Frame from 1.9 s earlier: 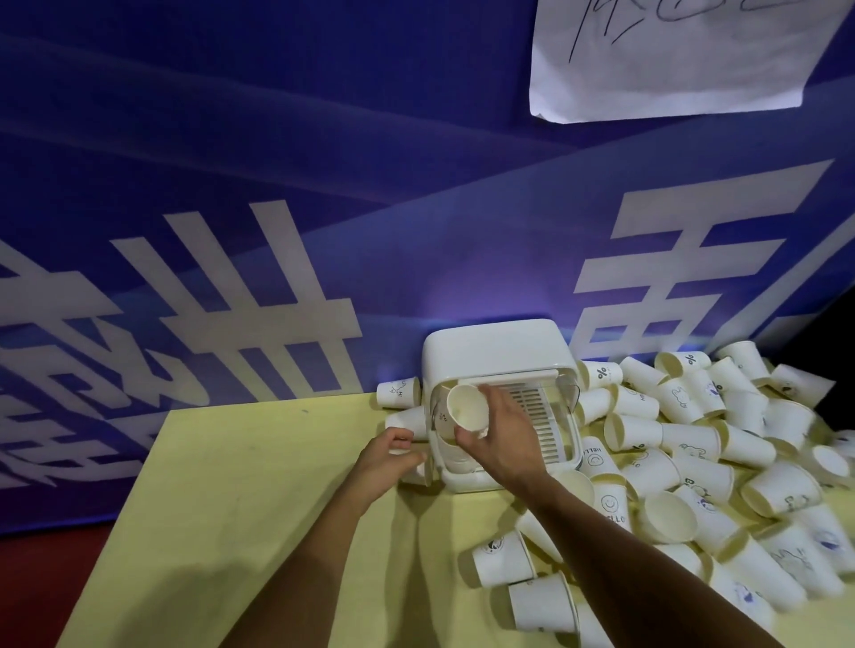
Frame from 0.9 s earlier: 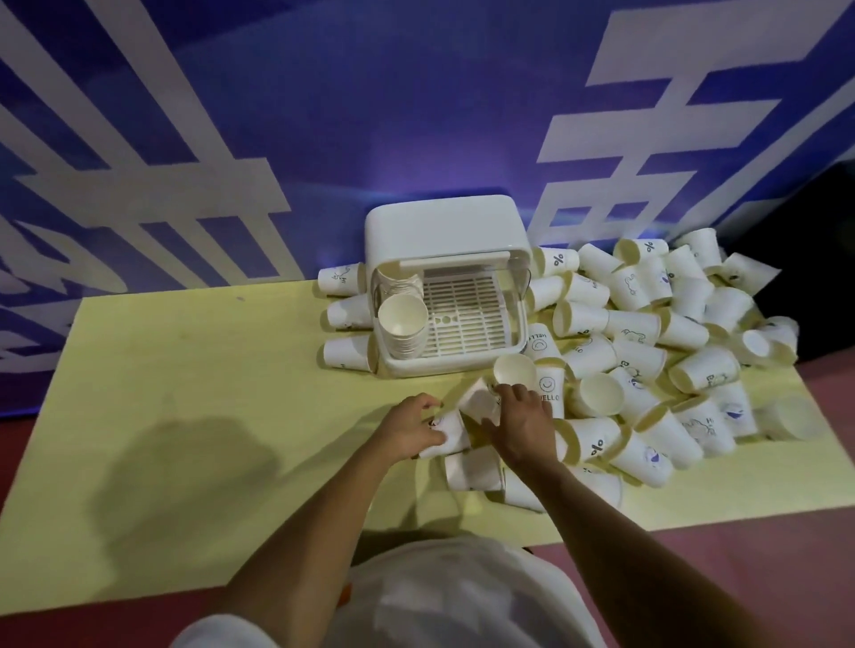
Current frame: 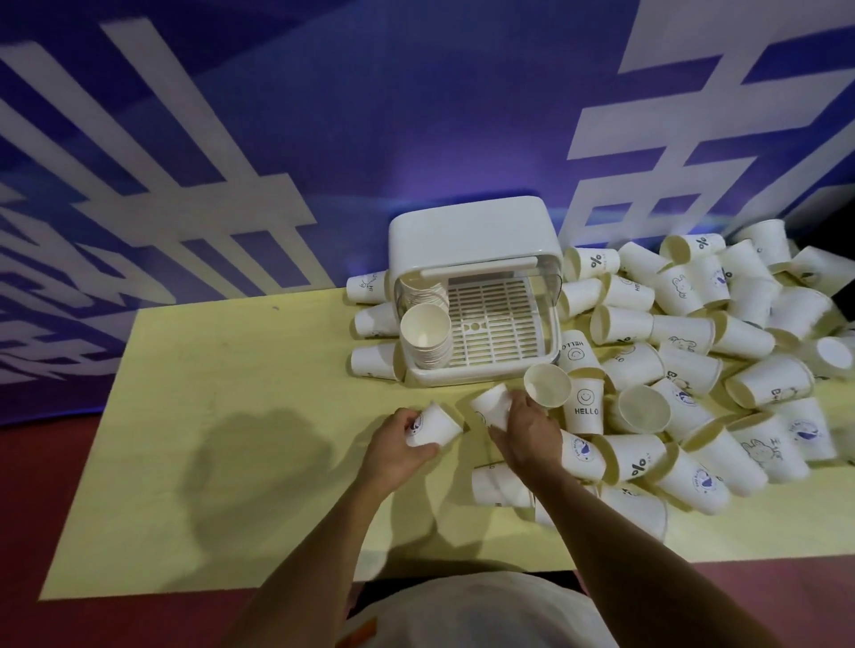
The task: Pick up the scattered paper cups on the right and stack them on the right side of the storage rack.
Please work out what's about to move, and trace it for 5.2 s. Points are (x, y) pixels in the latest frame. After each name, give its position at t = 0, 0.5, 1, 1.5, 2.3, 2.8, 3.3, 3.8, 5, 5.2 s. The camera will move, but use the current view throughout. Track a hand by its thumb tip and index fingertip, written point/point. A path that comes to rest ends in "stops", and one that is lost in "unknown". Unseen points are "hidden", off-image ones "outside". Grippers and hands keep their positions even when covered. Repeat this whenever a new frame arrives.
white paper cup with blue print: (433, 428) (407, 408) (409, 404) (403, 399) (414, 405) (442, 391) (498, 320) (473, 335) (472, 343) (472, 343)
white paper cup with smiley: (496, 406) (477, 400) (481, 340) (470, 323) (473, 336) (472, 340) (472, 340) hidden hidden hidden
white HELLO paper cup: (501, 485) (501, 485) (501, 485) (501, 485) (501, 485) (501, 485) (501, 485) (501, 485) (463, 415) (464, 411)
left hand: (436, 451)/(420, 424) (419, 431)/(398, 409) (417, 425)/(399, 400) (412, 424)/(396, 399) (423, 423)/(409, 397) (454, 413)/(440, 383) (440, 411)/(427, 388) (427, 408)/(414, 387) (430, 424)/(419, 404) (430, 421)/(418, 402)
right hand: (491, 426)/(510, 397) (469, 423)/(490, 385) (471, 370)/(500, 329) (468, 354)/(482, 300) (480, 346)/(491, 327) (439, 387)/(456, 363) (490, 328)/(518, 298) (465, 360)/(490, 324) (479, 403)/(492, 409) (467, 397)/(484, 401)

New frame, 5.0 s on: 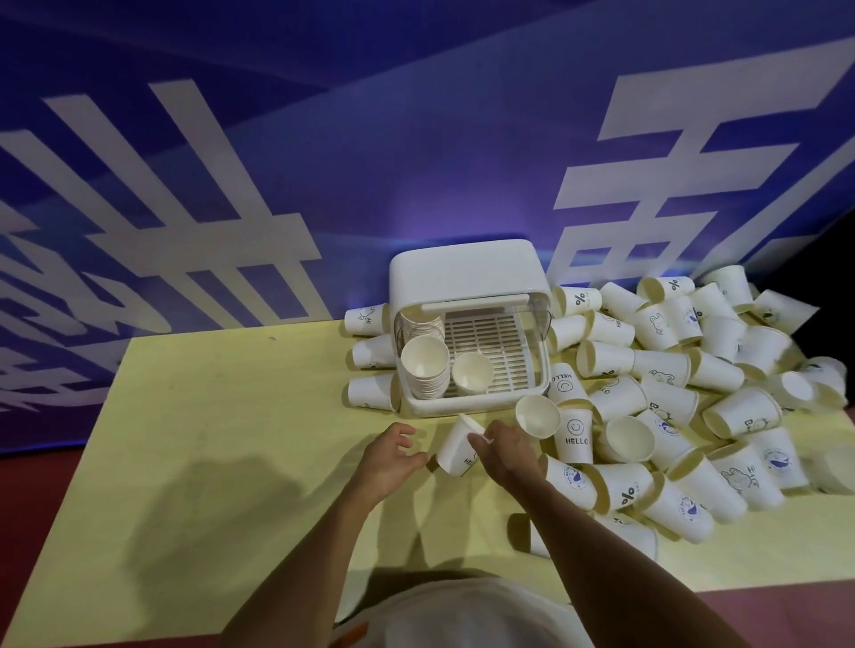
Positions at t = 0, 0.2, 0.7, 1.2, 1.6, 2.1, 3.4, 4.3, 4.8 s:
white HELLO paper cup: (460, 445) (461, 440) (490, 359) (471, 369) stops
white HELLO paper cup: (373, 391) (373, 391) (373, 391) (373, 391) (373, 391) (373, 391) (387, 393) (388, 424) (391, 429)
white printed paper cup: (374, 353) (374, 353) (374, 353) (374, 353) (374, 353) (374, 353) (377, 362) (377, 385) (369, 400)
left hand: (428, 453)/(417, 434) (428, 451)/(415, 432) (430, 449)/(416, 430) (414, 439)/(400, 421) (410, 438)/(397, 421) (380, 423)/(370, 404) (390, 408)/(381, 377) (380, 396)/(358, 394) (374, 409)/(348, 408)
right hand: (475, 433)/(487, 439) (465, 426)/(481, 431) (490, 366)/(503, 369) (472, 389)/(487, 375) (460, 416)/(462, 403) (433, 437)/(436, 430) (430, 435)/(436, 440) (393, 415)/(397, 422) (387, 419)/(390, 417)

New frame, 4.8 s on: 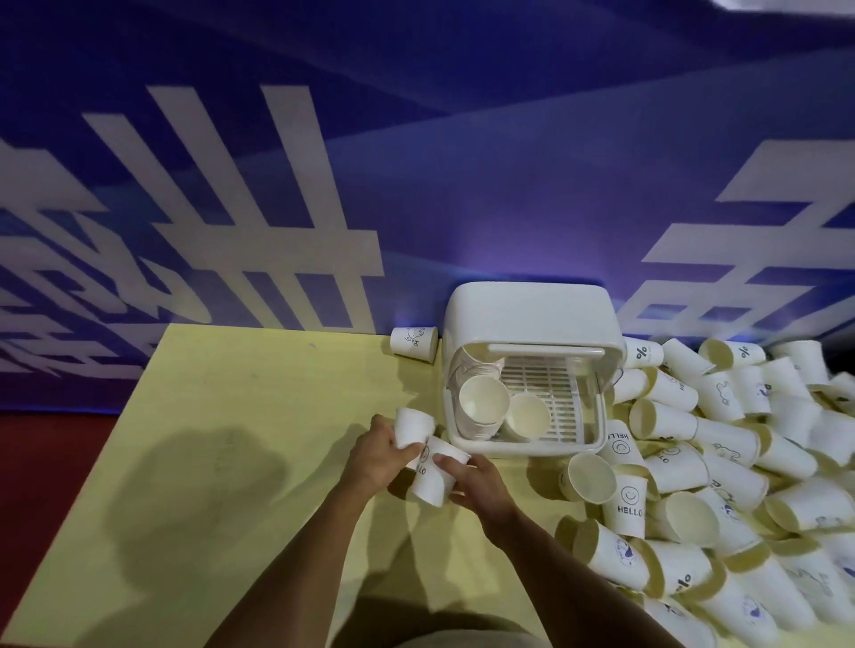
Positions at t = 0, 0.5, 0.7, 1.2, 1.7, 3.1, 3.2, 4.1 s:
white HELLO paper cup: (438, 472) (516, 471) (559, 438) (540, 407) (529, 400) (531, 424) (531, 422) hidden
white printed paper cup: (413, 432) (437, 457) (444, 461) (444, 460) (442, 462) (454, 459) (454, 461) (527, 442)
left hand: (419, 444)/(391, 439) (446, 478)/(429, 450) (452, 485)/(436, 448) (449, 487)/(437, 442) (449, 490)/(434, 452) (460, 486)/(448, 454) (462, 485)/(448, 457) (483, 497)/(463, 460)
right hand: (436, 462)/(438, 457) (511, 460)/(520, 448) (560, 428)/(570, 429) (525, 422)/(554, 395) (522, 429)/(543, 392) (532, 428)/(534, 421) (523, 434)/(524, 439) (530, 434)/(543, 418)

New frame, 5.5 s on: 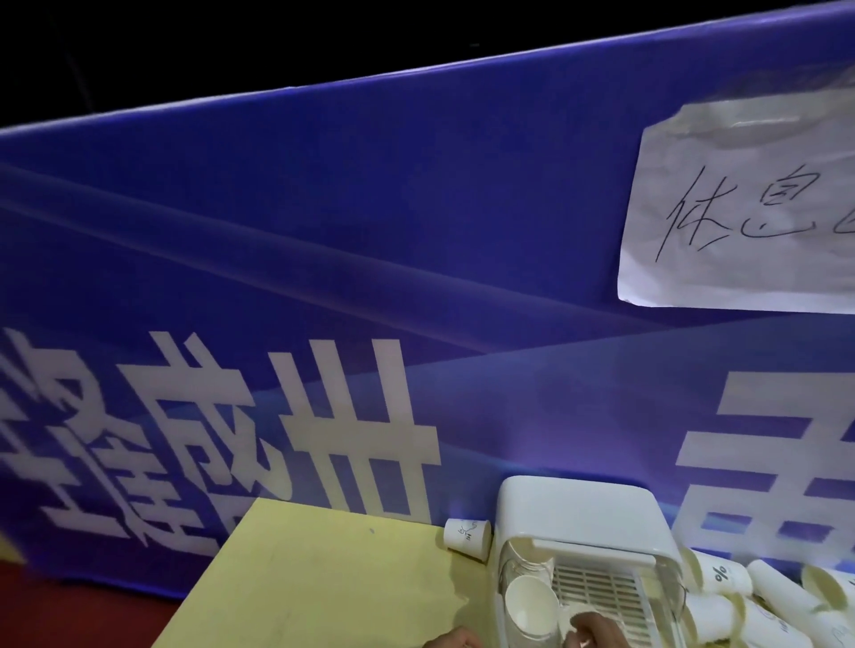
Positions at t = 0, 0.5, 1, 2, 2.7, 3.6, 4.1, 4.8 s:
white paper cup with line drawing: (468, 537) (468, 537) (468, 537) (472, 559) (508, 527) (601, 613) (581, 618) (579, 634)

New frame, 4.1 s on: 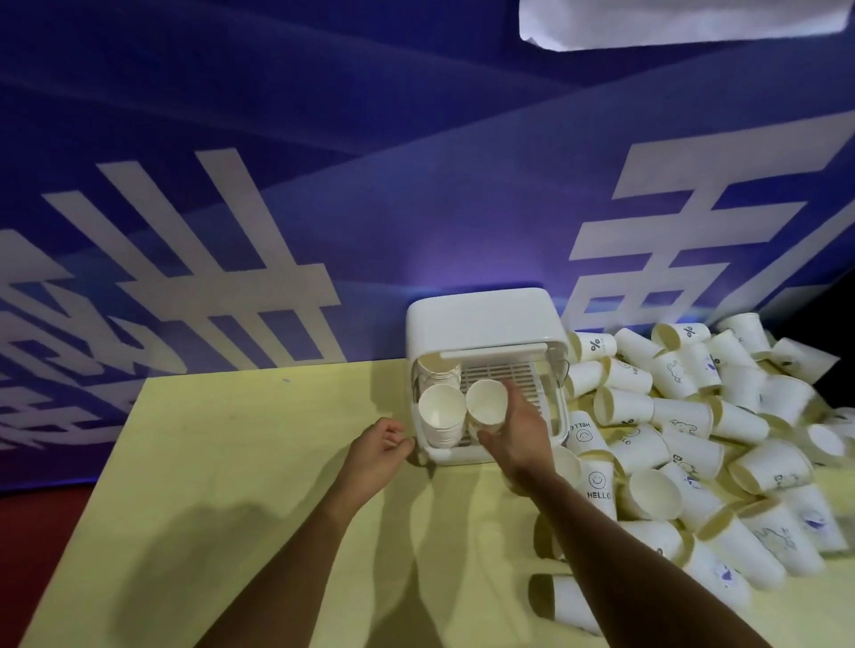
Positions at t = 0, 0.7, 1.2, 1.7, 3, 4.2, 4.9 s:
white paper cup: (566, 468) (568, 466) (563, 464) (528, 401) (495, 418) (495, 418) hidden
white paper cup: (652, 494) (652, 494) (652, 494) (652, 494) (651, 490) (542, 400) (488, 416)
white paper cup with blue logo: hidden (597, 544) (597, 544) (597, 544) (599, 547) (554, 516) (482, 479)
left hand: (410, 440)/(405, 432) (497, 483)/(489, 467) (514, 493)/(498, 479) (489, 491)/(482, 482) (584, 536)/(557, 493) (552, 522)/(524, 485) (483, 475)/(459, 452)
right hand: (477, 432)/(499, 388) (552, 455)/(567, 421) (548, 483)/(561, 441) (516, 412)/(531, 371) (633, 510)/(659, 462) (545, 422)/(549, 372) (499, 433)/(491, 395)

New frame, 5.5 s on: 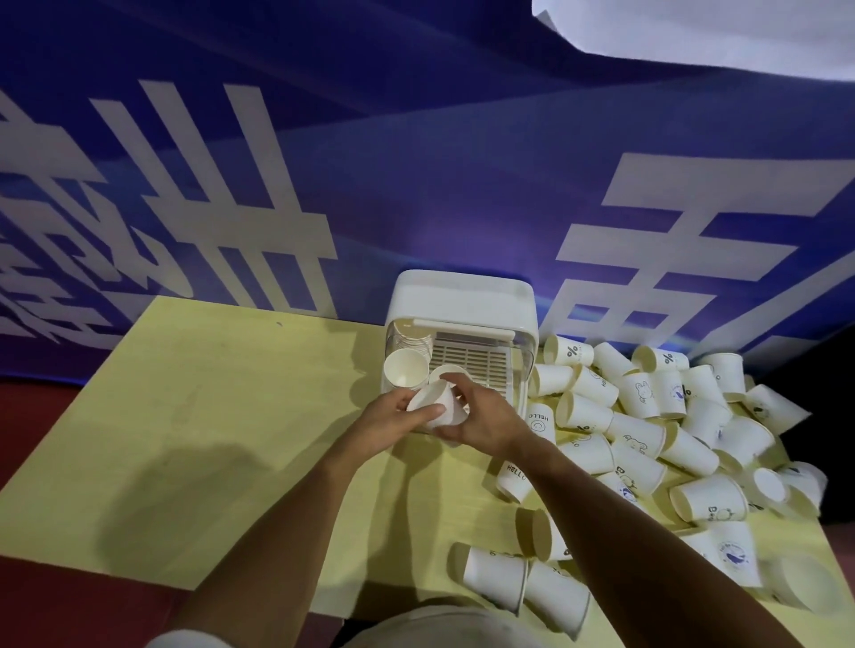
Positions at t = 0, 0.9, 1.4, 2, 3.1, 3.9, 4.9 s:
white paper cup with blue logo: (437, 405) (449, 371) (450, 386) (450, 380) (455, 350) stops
white paper cup with faint print: (493, 577) (493, 577) (493, 577) (493, 577) (493, 577) (493, 580) (473, 482)
white paper cup with percent sign: (548, 536) (548, 536) (548, 536) (548, 536) (548, 536) (548, 536) (536, 501)
left hand: (443, 409)/(434, 404) (414, 432)/(402, 425) (415, 433)/(403, 426) (393, 436)/(380, 424) (406, 448)/(396, 434) (515, 573)/(502, 527) (480, 507)/(462, 474)
right hand: (433, 431)/(441, 376) (436, 385)/(459, 349) (447, 410)/(469, 379) (435, 398)/(461, 370) (461, 386)/(479, 366) (563, 521)/(566, 488) (527, 513)/(536, 473)

